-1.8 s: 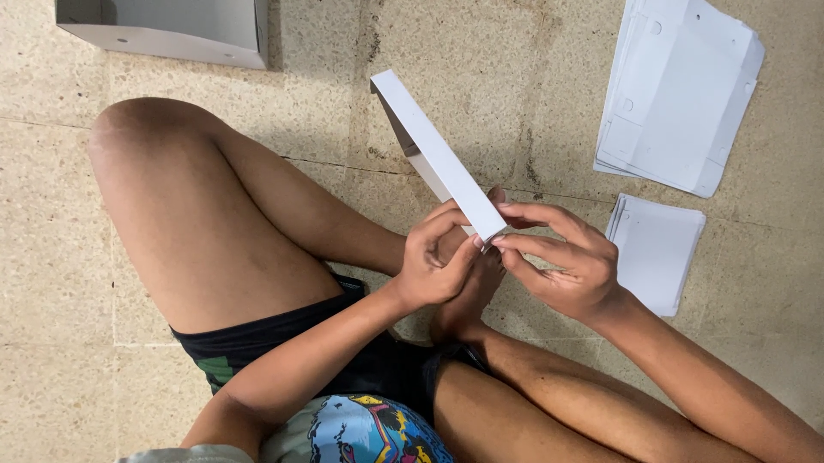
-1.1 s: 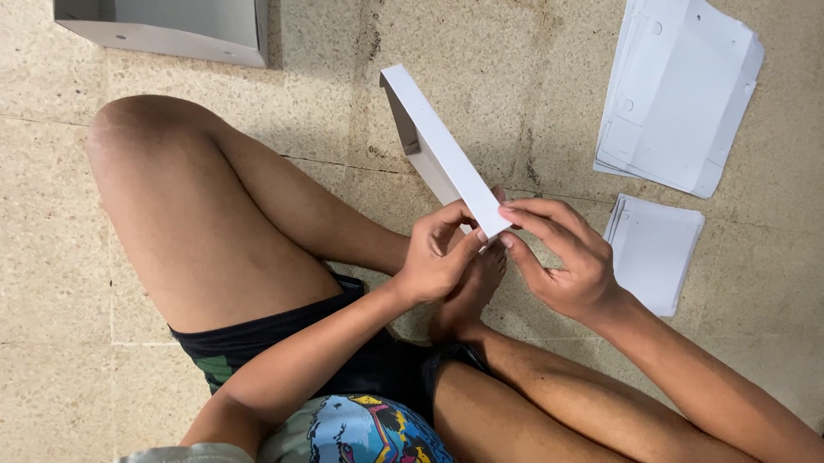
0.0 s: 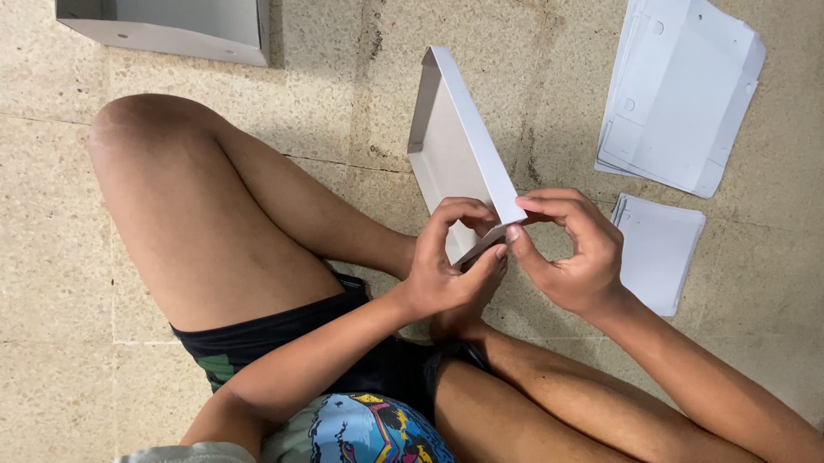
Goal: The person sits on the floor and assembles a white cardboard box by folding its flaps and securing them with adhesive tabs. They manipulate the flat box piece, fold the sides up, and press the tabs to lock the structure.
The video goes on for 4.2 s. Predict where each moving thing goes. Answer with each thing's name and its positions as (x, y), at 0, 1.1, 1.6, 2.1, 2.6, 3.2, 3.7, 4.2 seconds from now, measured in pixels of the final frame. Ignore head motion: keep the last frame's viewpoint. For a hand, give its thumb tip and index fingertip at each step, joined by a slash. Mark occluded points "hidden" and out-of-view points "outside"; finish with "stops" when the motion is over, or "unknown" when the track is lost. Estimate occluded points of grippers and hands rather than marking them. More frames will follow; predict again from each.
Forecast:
white cardboard box lid: (461, 154) (460, 151) (461, 149) (460, 150) (509, 162) (477, 208) (471, 252) (461, 262)
left hand: (505, 246)/(488, 211) (496, 255)/(496, 249) (471, 211)/(460, 217) (497, 232)/(495, 220) (504, 270)/(520, 284) (379, 112)/(390, 94) (402, 139)/(435, 136) (410, 134)/(437, 145)
right hand: (513, 226)/(523, 203) (513, 223)/(523, 205) (516, 224)/(525, 204) (510, 224)/(519, 204) (561, 204)/(569, 157) (561, 208)/(580, 153) (599, 187)/(569, 174) (590, 184)/(557, 178)

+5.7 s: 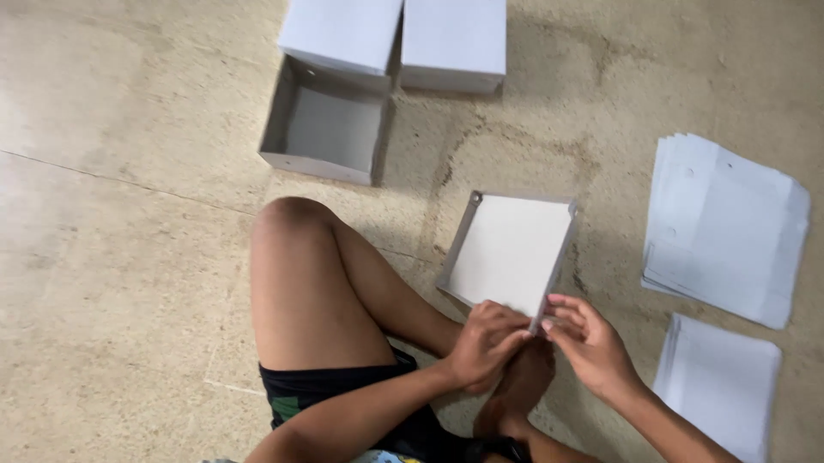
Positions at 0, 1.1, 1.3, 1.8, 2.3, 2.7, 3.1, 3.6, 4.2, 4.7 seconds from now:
white cardboard box lid: (507, 256) (507, 252) (506, 249) (507, 248) (502, 246) (499, 240) (491, 234) (490, 237) (494, 240) (511, 240)
left hand: (530, 334)/(533, 322) (530, 328)/(533, 315) (531, 326)/(534, 315) (529, 322)/(534, 313) (521, 317)/(527, 312) (518, 312)/(524, 306) (511, 309)/(516, 304) (508, 308)/(511, 302) (509, 305)/(507, 284) (507, 308)/(512, 282)
right hand: (544, 324)/(548, 298) (545, 324)/(546, 324) (547, 326)/(548, 323) (546, 326)/(544, 325) (536, 319)/(537, 313) (537, 314)/(535, 306) (527, 308)/(523, 300) (524, 313)/(517, 309) (538, 319)/(520, 310) (531, 323)/(530, 280)

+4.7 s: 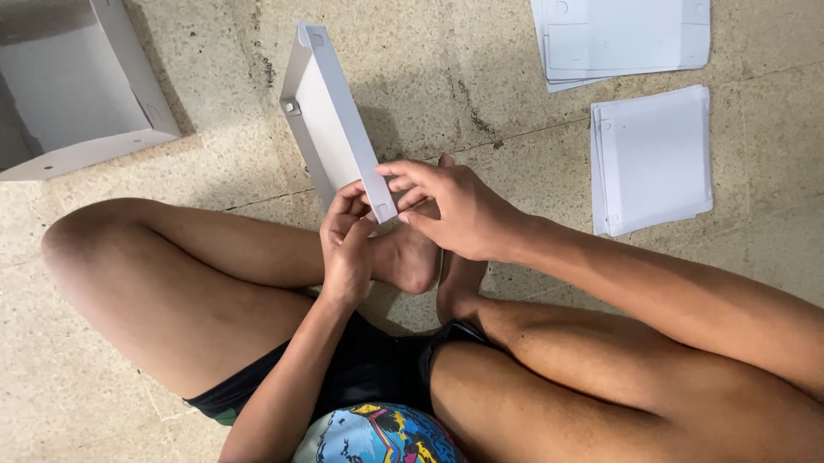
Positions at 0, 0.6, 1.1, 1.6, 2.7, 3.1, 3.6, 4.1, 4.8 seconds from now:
white cardboard box lid: (337, 131) (283, 109) (280, 105) (296, 106) (325, 108) (330, 109) (332, 111) (334, 115) (337, 118)
left hand: (380, 213)/(373, 179) (340, 206)/(326, 202) (340, 203)/(326, 199) (343, 207)/(328, 201) (363, 210)/(346, 204) (368, 213)/(350, 208) (367, 213)/(349, 208) (368, 213)/(351, 208) (374, 214)/(358, 208)
right hand: (405, 220)/(380, 172) (484, 184)/(461, 161) (485, 259)/(469, 224) (493, 266)/(469, 245) (494, 233)/(492, 212) (490, 225)/(494, 215) (496, 223)/(500, 211) (492, 216)/(493, 206) (490, 218)/(493, 210)

